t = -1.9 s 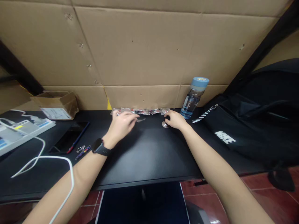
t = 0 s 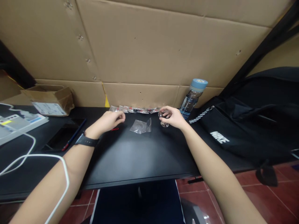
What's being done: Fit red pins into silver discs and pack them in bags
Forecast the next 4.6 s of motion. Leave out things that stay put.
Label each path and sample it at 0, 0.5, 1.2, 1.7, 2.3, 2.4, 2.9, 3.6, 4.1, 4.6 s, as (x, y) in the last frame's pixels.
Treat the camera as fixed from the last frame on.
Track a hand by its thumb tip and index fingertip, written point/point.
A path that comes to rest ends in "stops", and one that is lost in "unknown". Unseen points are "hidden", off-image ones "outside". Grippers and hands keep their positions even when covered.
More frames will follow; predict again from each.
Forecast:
silver disc: (162, 114) (147, 119) (147, 123) (145, 124) (143, 122) (143, 121) (142, 130) (134, 147) stops
small red pin: (128, 124) (142, 120) (144, 123) (142, 124) (141, 122) (142, 122) (140, 137) (131, 163) (134, 164) (134, 164)
left hand: (125, 121)/(124, 122) (144, 123)/(144, 119) (145, 122)/(145, 124) (142, 124)/(143, 125) (141, 122)/(142, 123) (141, 122)/(142, 123) (139, 134)/(142, 133) (132, 153)/(134, 149) (138, 163)/(138, 147) (137, 163)/(137, 148)
right hand: (160, 119)/(160, 112) (148, 126)/(149, 115) (146, 131)/(147, 118) (144, 131)/(141, 120) (143, 128)/(146, 116) (143, 129)/(146, 116) (140, 141)/(144, 131) (132, 167)/(136, 151) (132, 168)/(137, 152) (135, 161)/(137, 156)

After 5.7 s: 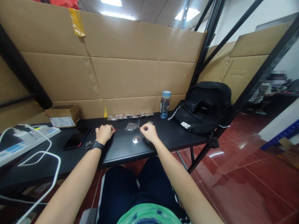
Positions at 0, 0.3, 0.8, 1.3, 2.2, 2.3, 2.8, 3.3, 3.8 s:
silver disc: (151, 123) (150, 122) (149, 122) (150, 123) (139, 136) (139, 137) (138, 138) stops
small red pin: (114, 130) (116, 129) (117, 128) (117, 130) (136, 137) (136, 137) (136, 139) stops
left hand: (114, 130)/(114, 131) (115, 129)/(115, 132) (116, 129)/(117, 130) (117, 130)/(117, 131) (135, 138)/(136, 138) (135, 138)/(137, 139) (135, 140)/(137, 140) (136, 140)/(137, 140) (136, 140)/(138, 138)
right hand: (141, 128)/(141, 130) (148, 123)/(148, 120) (149, 126)/(148, 120) (152, 128)/(148, 124) (138, 143)/(139, 132) (138, 144)/(139, 133) (137, 146)/(137, 135) (137, 142)/(138, 136) (138, 142)/(140, 134)

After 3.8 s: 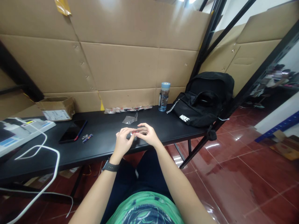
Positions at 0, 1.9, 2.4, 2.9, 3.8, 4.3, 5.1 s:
silver disc: (134, 132) (134, 132) (134, 132) (134, 132) (134, 132) (134, 133) (134, 126)
silver disc: (136, 133) (128, 133) (128, 133) (129, 133) (129, 132) (129, 133) (128, 130)
small red pin: (135, 133) (127, 131) stops
left hand: (134, 134)/(136, 131) (127, 131)/(127, 131) (127, 131)/(127, 131) (127, 131)/(126, 132) (127, 130)/(127, 131) (127, 132)/(128, 132) (128, 129)/(127, 129)

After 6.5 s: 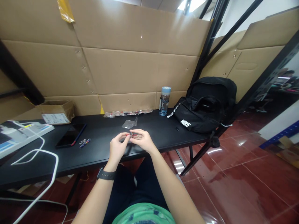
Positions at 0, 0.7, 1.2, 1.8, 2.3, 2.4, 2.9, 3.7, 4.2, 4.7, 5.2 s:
clear plastic bag: (129, 124) (133, 124) (133, 125) (134, 122) (136, 122) (135, 122) (134, 123) (134, 123) (134, 126) (135, 127) (131, 127)
silver disc: (132, 134) (146, 125) (139, 125) (138, 125) (139, 124) (138, 123) (136, 123) (136, 124) (136, 126) (135, 127) (133, 126)
silver disc: (130, 135) (144, 125) (138, 126) (138, 126) (138, 124) (137, 124) (135, 124) (135, 125) (134, 127) (134, 127) (131, 127)
small red pin: (129, 135) (146, 126) hidden hidden hidden hidden hidden hidden hidden hidden hidden
left hand: (130, 135)/(129, 134) (136, 133)/(138, 130) (137, 135)/(140, 132) (135, 134)/(138, 131) (135, 135)/(138, 132) (135, 135)/(138, 132) (130, 133)/(134, 131) (129, 126)/(130, 127) (129, 128)/(129, 122) (129, 127)/(132, 127) (129, 129)/(131, 127)
right hand: (130, 141)/(130, 131) (142, 128)/(142, 124) (139, 130)/(138, 126) (139, 128)/(141, 126) (139, 126)/(141, 124) (139, 125)/(140, 122) (140, 122)/(139, 120) (140, 125)/(139, 126) (140, 125)/(140, 129) (139, 129)/(133, 127) (136, 127)/(135, 127)

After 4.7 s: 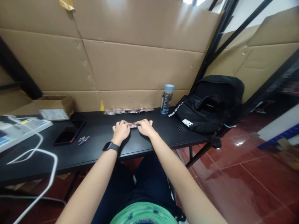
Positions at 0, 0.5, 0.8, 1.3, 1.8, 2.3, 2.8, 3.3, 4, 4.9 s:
clear plastic bag: (134, 125) (130, 125) (130, 124) (148, 107) (147, 107) (148, 109) (148, 109) (146, 109) (137, 113) (133, 118)
silver disc: (135, 126) (132, 125) (131, 123) (150, 107) (148, 107) (148, 109) (148, 109) (146, 109) (138, 110) (136, 117)
silver disc: (133, 126) (130, 125) (130, 124) (149, 107) (147, 107) (148, 109) (148, 109) (146, 109) (138, 110) (135, 118)
left hand: (128, 125)/(131, 125) (128, 127)/(130, 126) (128, 125)/(127, 127) (128, 129)/(128, 129) (128, 130)/(129, 130) (118, 122)/(118, 119) (118, 122)/(119, 118) (121, 123)/(120, 118) (130, 118)/(129, 112) (127, 121)/(127, 114)
right hand: (138, 127)/(132, 125) (135, 126)/(134, 125) (135, 126)/(133, 122) (148, 109)/(149, 104) (150, 108)/(150, 104) (143, 121)/(146, 116) (143, 120)/(146, 116) (147, 114)/(146, 106) (138, 113)/(138, 107) (138, 116)/(137, 109)

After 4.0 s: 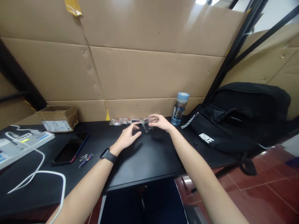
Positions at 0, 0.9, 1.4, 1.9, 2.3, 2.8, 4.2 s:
clear plastic bag: (148, 125) (144, 131) (144, 130) (145, 129) (150, 123) (146, 124) (91, 125)
silver disc: (149, 121) (146, 130) (146, 129) (143, 133) (140, 139) stops
silver disc: (149, 122) (145, 130) (145, 129) (142, 134) (138, 141) stops
small red pin: hidden (145, 131) (142, 132) (140, 133) (137, 140) stops
left hand: (140, 132)/(139, 124) (136, 134)/(136, 125) (139, 136)/(140, 134) (141, 131)/(135, 127) (139, 134)/(137, 130) (142, 130)/(133, 119) (115, 122)/(112, 117)
right hand: (149, 125)/(149, 118) (148, 129)/(147, 120) (148, 125)/(148, 121) (149, 124)/(150, 121) (155, 118)/(157, 116) (149, 124)/(151, 119) (191, 142)/(192, 138)

